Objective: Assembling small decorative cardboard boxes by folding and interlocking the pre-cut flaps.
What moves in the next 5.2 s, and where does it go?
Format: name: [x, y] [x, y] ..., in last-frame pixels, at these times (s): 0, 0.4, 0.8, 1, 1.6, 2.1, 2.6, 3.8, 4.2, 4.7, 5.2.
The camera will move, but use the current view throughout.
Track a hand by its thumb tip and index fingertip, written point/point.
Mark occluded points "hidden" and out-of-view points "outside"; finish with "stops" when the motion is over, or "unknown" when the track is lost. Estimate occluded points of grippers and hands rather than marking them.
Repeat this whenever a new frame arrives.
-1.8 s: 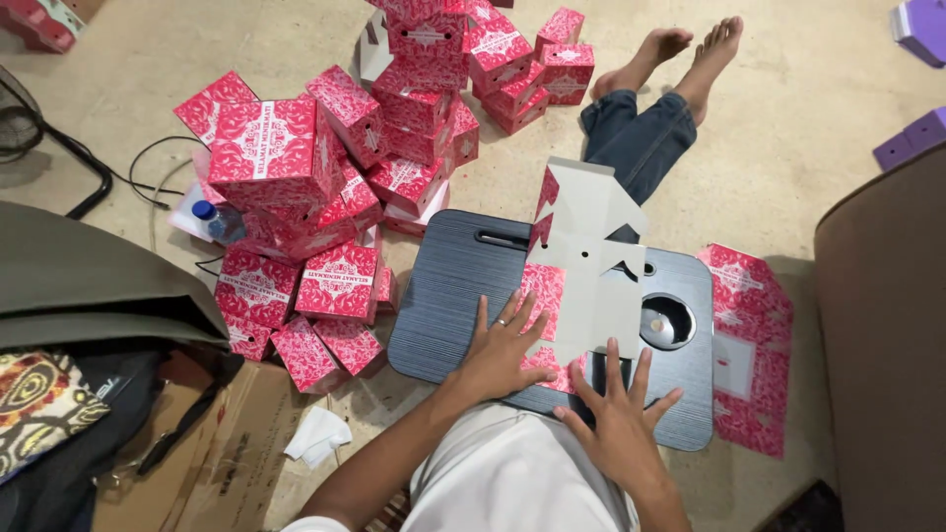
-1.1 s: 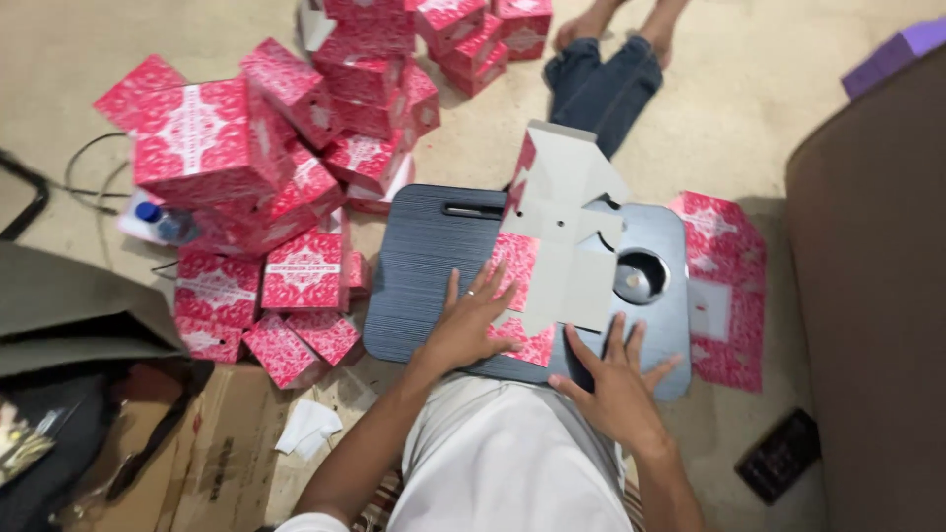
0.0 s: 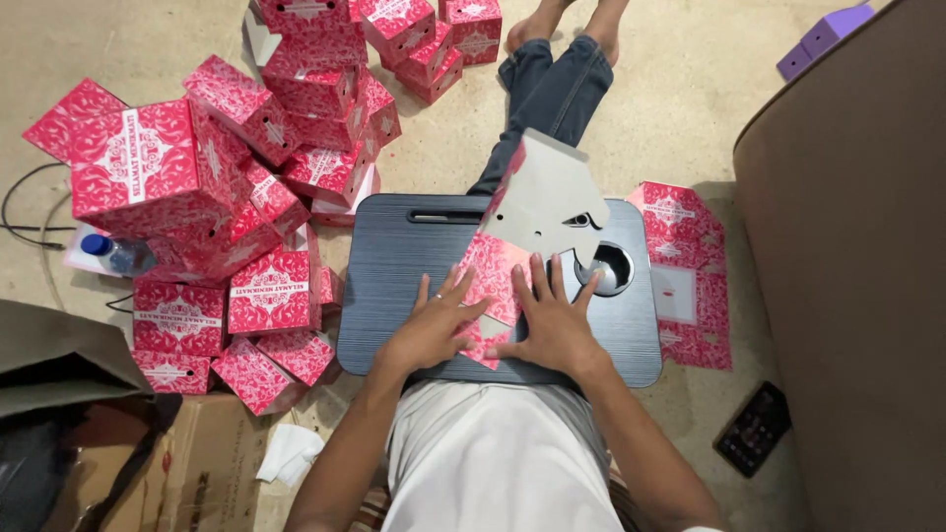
pink patterned cardboard box: [520, 244] [507, 253] [502, 256] [502, 264] [504, 281] [501, 279] [484, 287] [476, 282] stops
left hand: [473, 350]/[493, 304] [561, 352]/[557, 290] [530, 322]/[513, 270] [523, 326]/[511, 279] [505, 317]/[495, 307] [508, 320]/[516, 302] [508, 322]/[494, 308] [521, 327]/[516, 284] [520, 330]/[516, 287] [515, 331]/[512, 290] [508, 335]/[508, 294]
right hand: [486, 357]/[516, 270] [483, 347]/[486, 284] [479, 401]/[488, 336] [504, 401]/[506, 344] [487, 379]/[493, 316] [524, 369]/[535, 310] [556, 346]/[553, 328] [526, 335]/[516, 312] [560, 350]/[534, 308] [552, 334]/[612, 284] [552, 341]/[597, 287]

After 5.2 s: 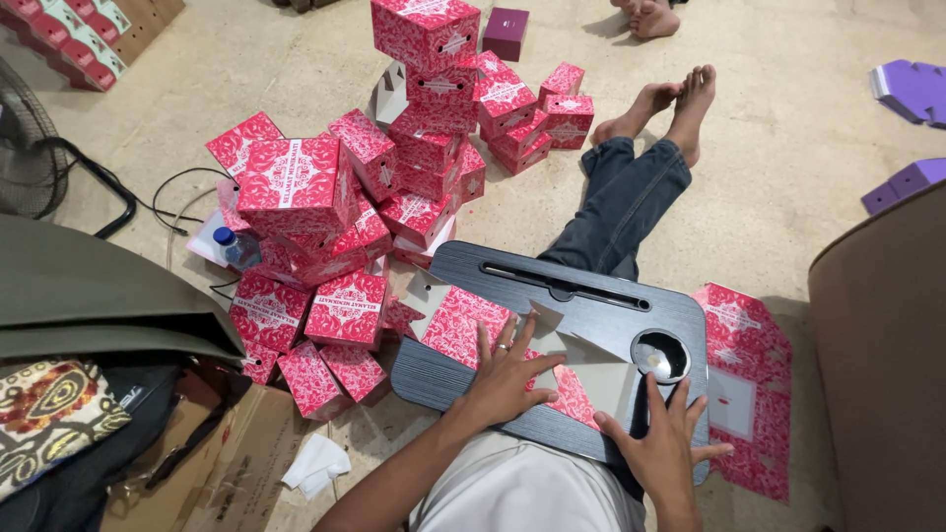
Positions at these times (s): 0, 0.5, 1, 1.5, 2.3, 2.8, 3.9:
pink patterned cardboard box: [532, 346] [529, 351] [523, 350] [522, 340] [515, 339] [551, 336] [540, 327]
left hand: [556, 397]/[563, 357] [548, 403]/[562, 366] [536, 404]/[554, 373] [535, 398]/[557, 363] [526, 404]/[547, 363] [556, 400]/[572, 358] [554, 381]/[548, 328]
right hand: [598, 413]/[651, 372] [584, 429]/[646, 371] [571, 438]/[587, 379] [571, 425]/[587, 378] [584, 385]/[571, 370] [640, 346]/[622, 338] [610, 404]/[622, 381]

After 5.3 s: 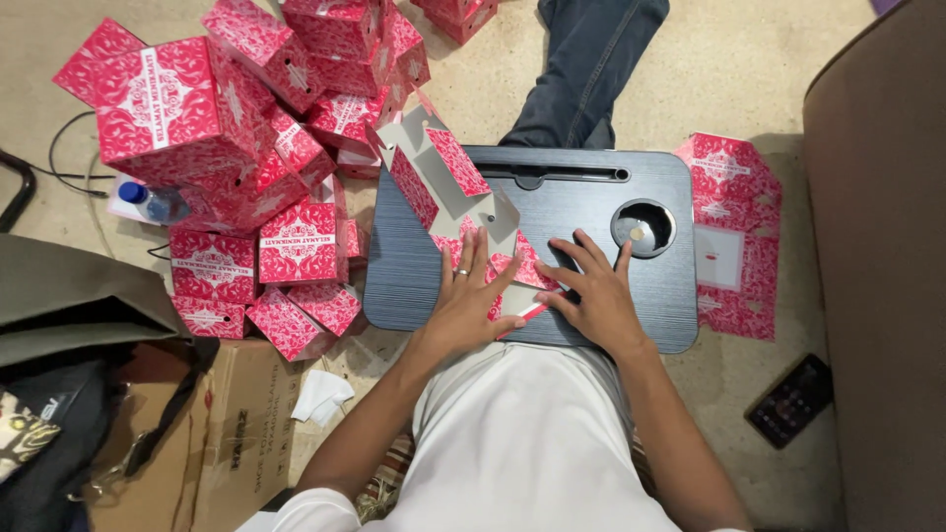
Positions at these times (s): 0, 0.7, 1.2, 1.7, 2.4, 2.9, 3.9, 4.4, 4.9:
pink patterned cardboard box: [476, 222] [472, 227] [469, 224] [485, 232] [533, 212] [553, 227] [557, 215] [561, 219] [530, 211]
left hand: [526, 326]/[519, 260] [511, 330]/[513, 262] [508, 343]/[516, 274] [499, 301]/[496, 261] [474, 243]/[455, 219] [501, 245]/[498, 242] [494, 244]/[492, 246] [506, 259]/[505, 261] [518, 264]/[514, 265]
right hand: [536, 298]/[538, 271] [521, 324]/[532, 268] [565, 283]/[559, 254] [545, 331]/[554, 285] [661, 237]/[656, 224] [589, 265]/[618, 220] [582, 246]/[581, 244] [582, 246]/[580, 239] [560, 257]/[549, 259]

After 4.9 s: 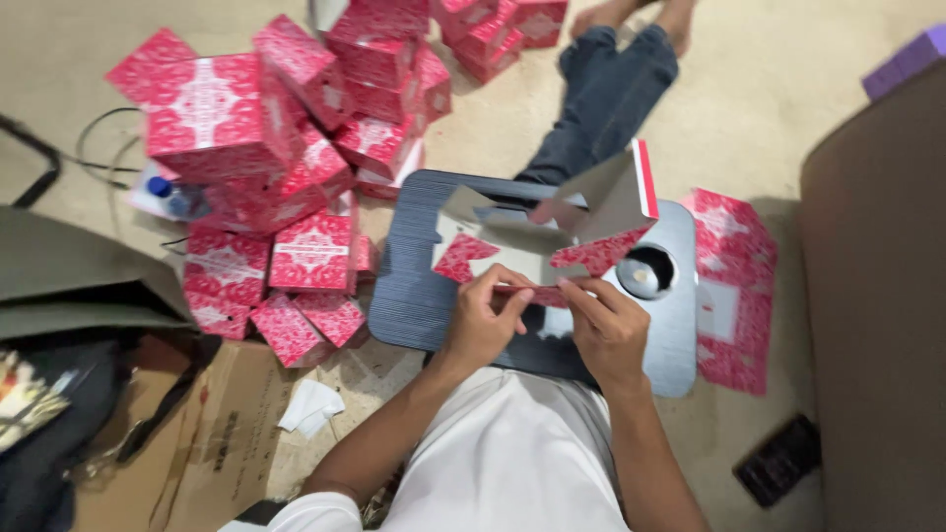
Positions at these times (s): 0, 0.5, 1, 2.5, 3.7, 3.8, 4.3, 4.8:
pink patterned cardboard box: [544, 239] [540, 250] [573, 267] [529, 254] [497, 254] [498, 252] [504, 270] [507, 274]
left hand: [527, 289]/[523, 290] [515, 289]/[514, 283] [466, 258]/[445, 214] [585, 348]/[591, 284] [531, 283]/[533, 280] [530, 284]/[531, 280] [533, 292]/[534, 281] [547, 285]/[540, 287]
right hand: [569, 286]/[558, 287] [557, 295]/[546, 300] [592, 278]/[593, 270] [568, 267]/[573, 237] [553, 298]/[558, 293] [565, 285]/[573, 283] [566, 280]/[576, 272] [571, 276]/[580, 269]

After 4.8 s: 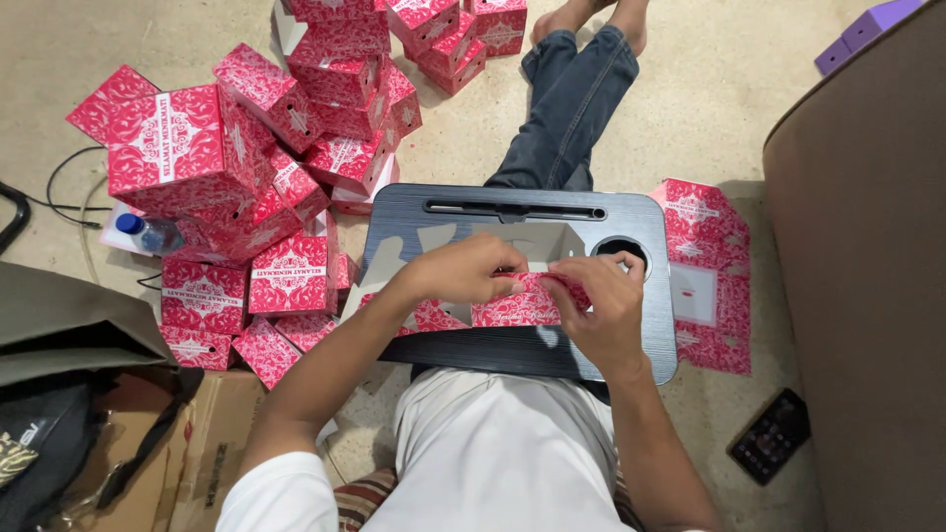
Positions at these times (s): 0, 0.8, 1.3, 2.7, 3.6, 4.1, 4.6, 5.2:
pink patterned cardboard box: [480, 281] [501, 294] [505, 254] [483, 246] [514, 250] [512, 255] [506, 251] [496, 272]
left hand: [522, 289]/[516, 291] [541, 291]/[541, 237] [469, 243]/[456, 198] [435, 260]/[455, 244] [458, 245]/[481, 254] [468, 255]/[490, 256] [466, 265]/[454, 245] [445, 255]/[438, 195]
right hand: [542, 278]/[549, 270] [562, 294]/[554, 267] [588, 281]/[594, 254] [499, 347]/[498, 342] [504, 298]/[516, 289] [506, 307]/[498, 311] [533, 276]/[558, 278] [550, 273]/[572, 215]

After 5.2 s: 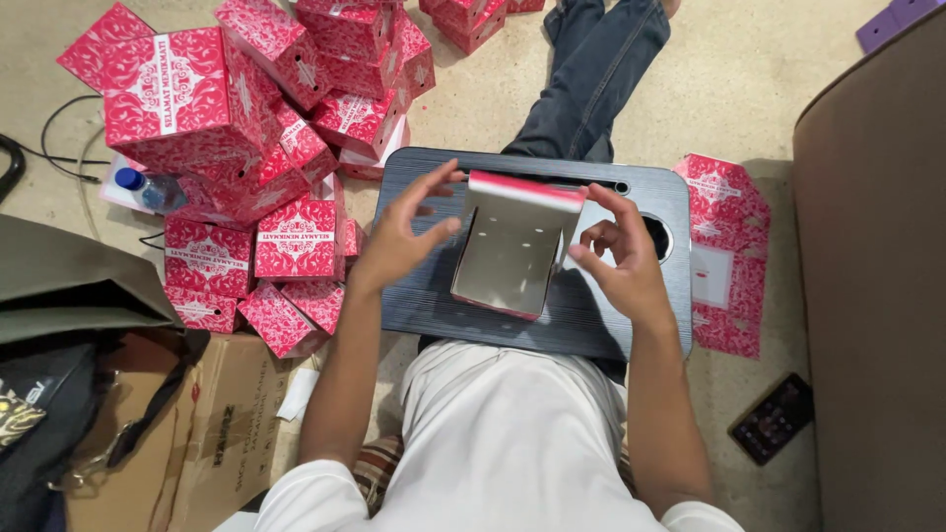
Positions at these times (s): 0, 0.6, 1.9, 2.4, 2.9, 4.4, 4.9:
pink patterned cardboard box: [511, 245] [521, 243] [532, 244] [529, 248] [531, 244] [528, 240] [528, 237]
left hand: [460, 225]/[455, 161] [472, 218]/[484, 185] [489, 235]/[497, 198] [488, 234]/[498, 201] stops
right hand: [569, 249]/[595, 188] [583, 222]/[592, 190] [600, 224]/[597, 195] [604, 226]/[603, 197] [603, 230]/[603, 201] [597, 229]/[600, 204] [593, 232]/[597, 210]

